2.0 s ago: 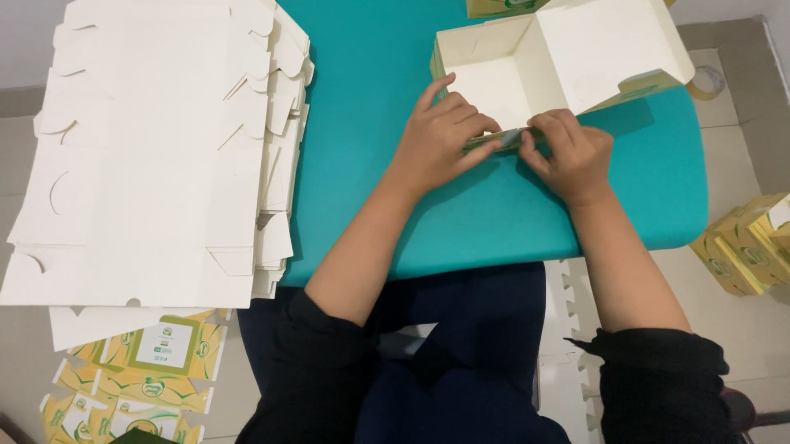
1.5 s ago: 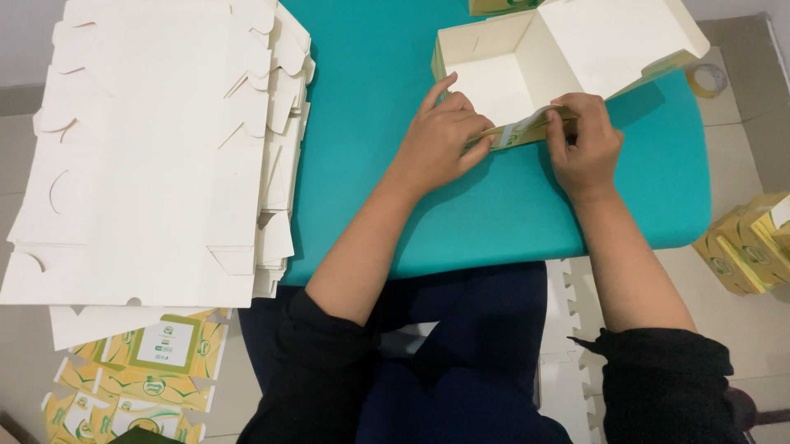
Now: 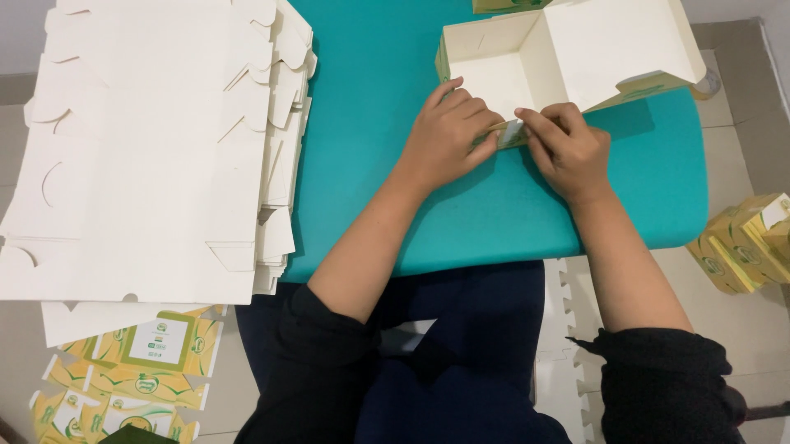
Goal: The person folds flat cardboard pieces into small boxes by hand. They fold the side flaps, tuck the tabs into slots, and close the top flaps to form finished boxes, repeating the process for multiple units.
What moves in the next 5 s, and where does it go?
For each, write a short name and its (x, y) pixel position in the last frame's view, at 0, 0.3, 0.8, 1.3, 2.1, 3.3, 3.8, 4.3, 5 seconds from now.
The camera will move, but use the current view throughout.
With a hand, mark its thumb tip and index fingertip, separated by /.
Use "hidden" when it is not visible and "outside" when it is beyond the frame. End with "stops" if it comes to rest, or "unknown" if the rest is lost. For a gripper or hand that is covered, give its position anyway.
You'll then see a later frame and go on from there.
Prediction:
yellow snack box: (528, 72) (530, 72) (529, 71) (524, 71) (506, 110) (514, 95) (508, 101) stops
left hand: (498, 127)/(498, 125) (486, 121)/(487, 125) (496, 120)/(503, 111) (513, 125)/(513, 109) (448, 71)/(454, 41) (457, 78)/(449, 31) (449, 78)/(446, 30) (449, 78)/(444, 29) (442, 81)/(444, 31)
right hand: (535, 122)/(519, 109) (534, 122)/(519, 111) (534, 124)/(523, 115) (537, 126)/(534, 125) (622, 91)/(601, 76) (593, 78)/(603, 37) (585, 99)/(591, 63) (583, 106)/(593, 67) (594, 99)/(587, 68)

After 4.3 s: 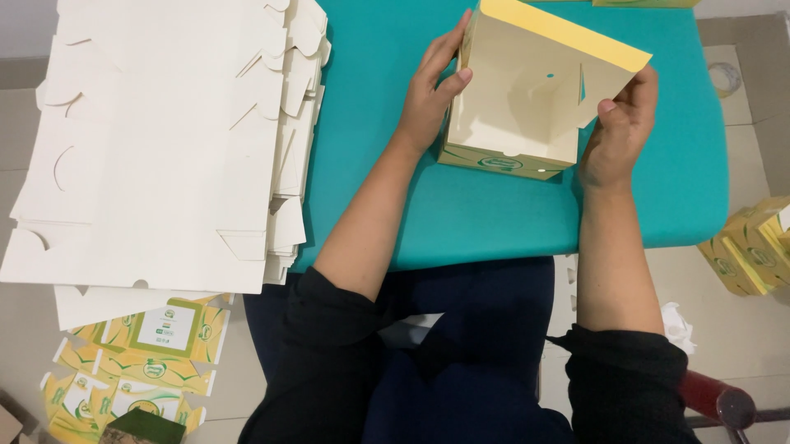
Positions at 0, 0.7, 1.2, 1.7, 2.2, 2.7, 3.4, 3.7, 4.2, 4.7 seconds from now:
yellow snack box: (526, 96) (525, 98) (525, 97) (525, 95) (525, 97) (524, 97) (522, 99) (523, 99) (523, 90) (524, 78)
left hand: (468, 70)/(464, 18) (460, 73)/(464, 20) (460, 73)/(464, 22) (461, 74)/(463, 21) (461, 75)/(466, 22) (462, 76)/(464, 23) (461, 77)/(465, 23) (461, 77)/(463, 25) (455, 70)/(468, 28) (477, 85)/(479, 59)
right hand: (607, 101)/(618, 60) (620, 94)/(612, 62) (625, 90)/(612, 61) (625, 89)/(606, 68) (626, 87)/(601, 79) (612, 98)/(606, 69) (612, 98)/(614, 66) (602, 99)/(616, 76) (596, 88)/(611, 56) (586, 103)/(573, 82)

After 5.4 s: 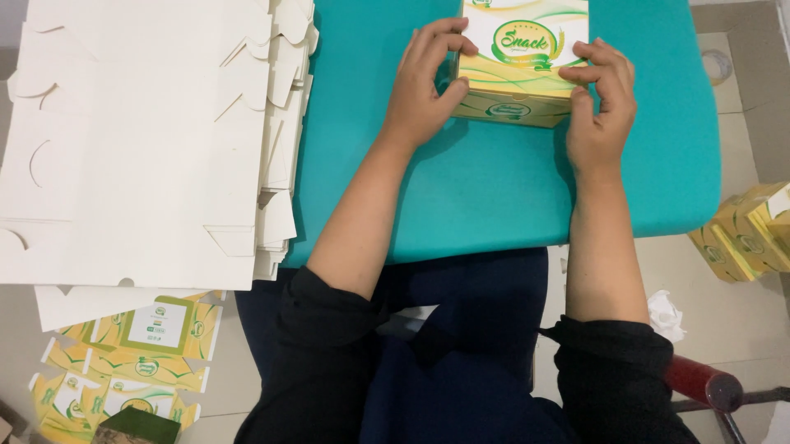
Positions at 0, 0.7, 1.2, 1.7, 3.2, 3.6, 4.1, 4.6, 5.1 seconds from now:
yellow snack box: (520, 64) outside outside outside hidden hidden hidden hidden hidden
flat die-cut cardboard box blank: (138, 126) (138, 126) (138, 126) (138, 126) (121, 115) (372, 127) (480, 128) (479, 132) (479, 142)
left hand: (462, 77)/(475, 55) (502, 34)/outside outside outside (102, 291)/(51, 235) (277, 263)/(296, 256) (439, 212)/(450, 188) (443, 248)/(432, 192) (447, 256)/(450, 218)
right hand: (586, 85)/(563, 75) (630, 49)/outside outside outside (191, 260)/(184, 247) (502, 236)/(480, 237) (539, 214)/(550, 179) (512, 246)/(514, 206) (518, 248)/(502, 224)

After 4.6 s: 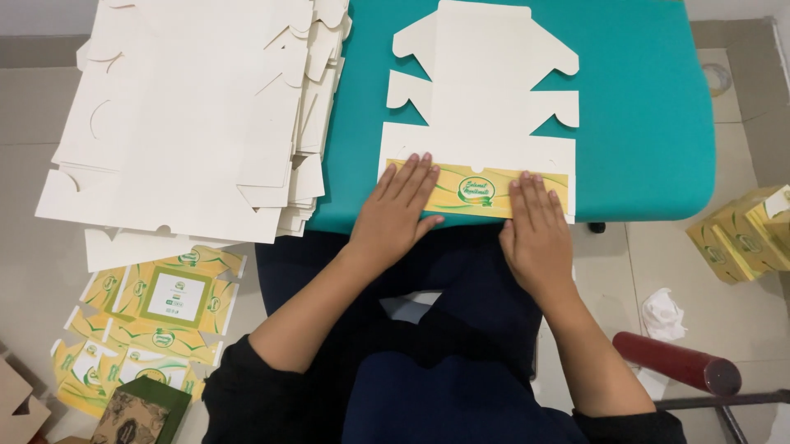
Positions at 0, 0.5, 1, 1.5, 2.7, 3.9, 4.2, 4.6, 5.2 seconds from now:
flat die-cut cardboard box blank: (481, 117) (481, 123) (482, 126) (477, 125) (483, 131) (482, 99) (483, 100) (484, 98) (514, 76)
left hand: (446, 218)/(438, 167) (450, 218)/(453, 183) (482, 224)/(475, 167) (481, 238)/(472, 168) (440, 188)/(383, 109) (477, 219)/(458, 168) (470, 233)/(461, 169) (465, 238)/(459, 170) (469, 252)/(474, 177)
right hand: (509, 220)/(511, 182) (513, 221)/(500, 198) (502, 134)/(497, 90) (534, 192)/(536, 186) (523, 195)/(519, 182) (480, 180)/(477, 167) (500, 182)/(496, 173) (539, 174)/(533, 170) (609, 87)/(610, 69)

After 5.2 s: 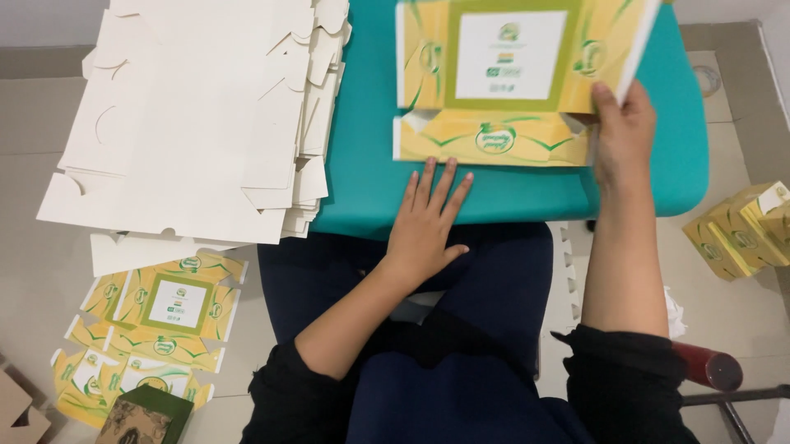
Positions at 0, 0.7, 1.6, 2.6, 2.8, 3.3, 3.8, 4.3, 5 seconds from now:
flat die-cut cardboard box blank: (509, 76) (513, 111) (507, 115) (507, 113) (509, 114) (512, 113) (508, 116) (505, 120) (506, 123)
left hand: (470, 250)/(472, 175) (399, 175)/(419, 141) (401, 173)/(403, 144) (444, 235)/(419, 153) (444, 244)/(416, 152) (439, 235)/(432, 157) (442, 229)/(431, 157) (440, 228)/(432, 160) (430, 226)/(428, 165)
right hand: (601, 84)/(602, 68) (502, 192)/(486, 177) (409, 192)/(417, 155) (445, 195)/(443, 163) (474, 136)/(494, 110) (440, 155)/(464, 140) (457, 152)/(463, 145) (466, 152)/(474, 140) (464, 151)/(473, 143)

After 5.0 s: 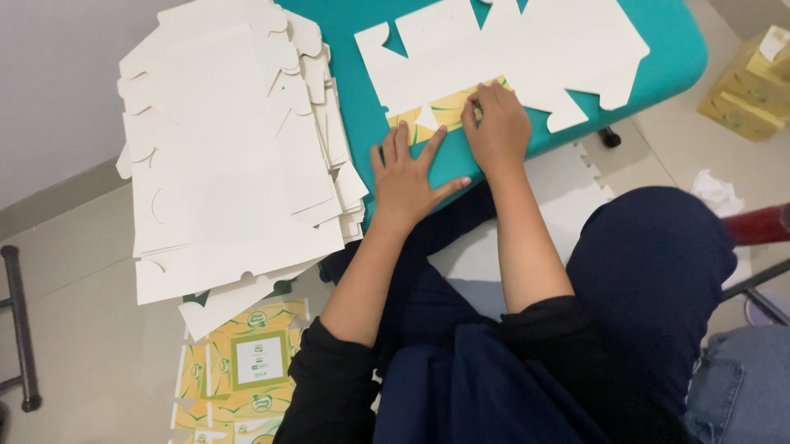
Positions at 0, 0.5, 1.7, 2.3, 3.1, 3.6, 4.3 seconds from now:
flat die-cut cardboard box blank: (500, 59) (496, 49) (482, 53) (481, 51) (479, 50) (483, 52) (466, 50)
left hand: (467, 180)/(443, 128) (463, 161)/(437, 123) (539, 141)/(515, 98) (545, 150)/(516, 98) (542, 156)/(516, 99) (542, 153)/(516, 99) (501, 125)/(454, 93)
right hand: (471, 103)/(475, 93) (467, 106)/(468, 97) (527, 86)/(540, 60) (524, 112)/(519, 97) (573, 100)/(573, 69) (579, 75)/(578, 62) (503, 165)/(496, 147)

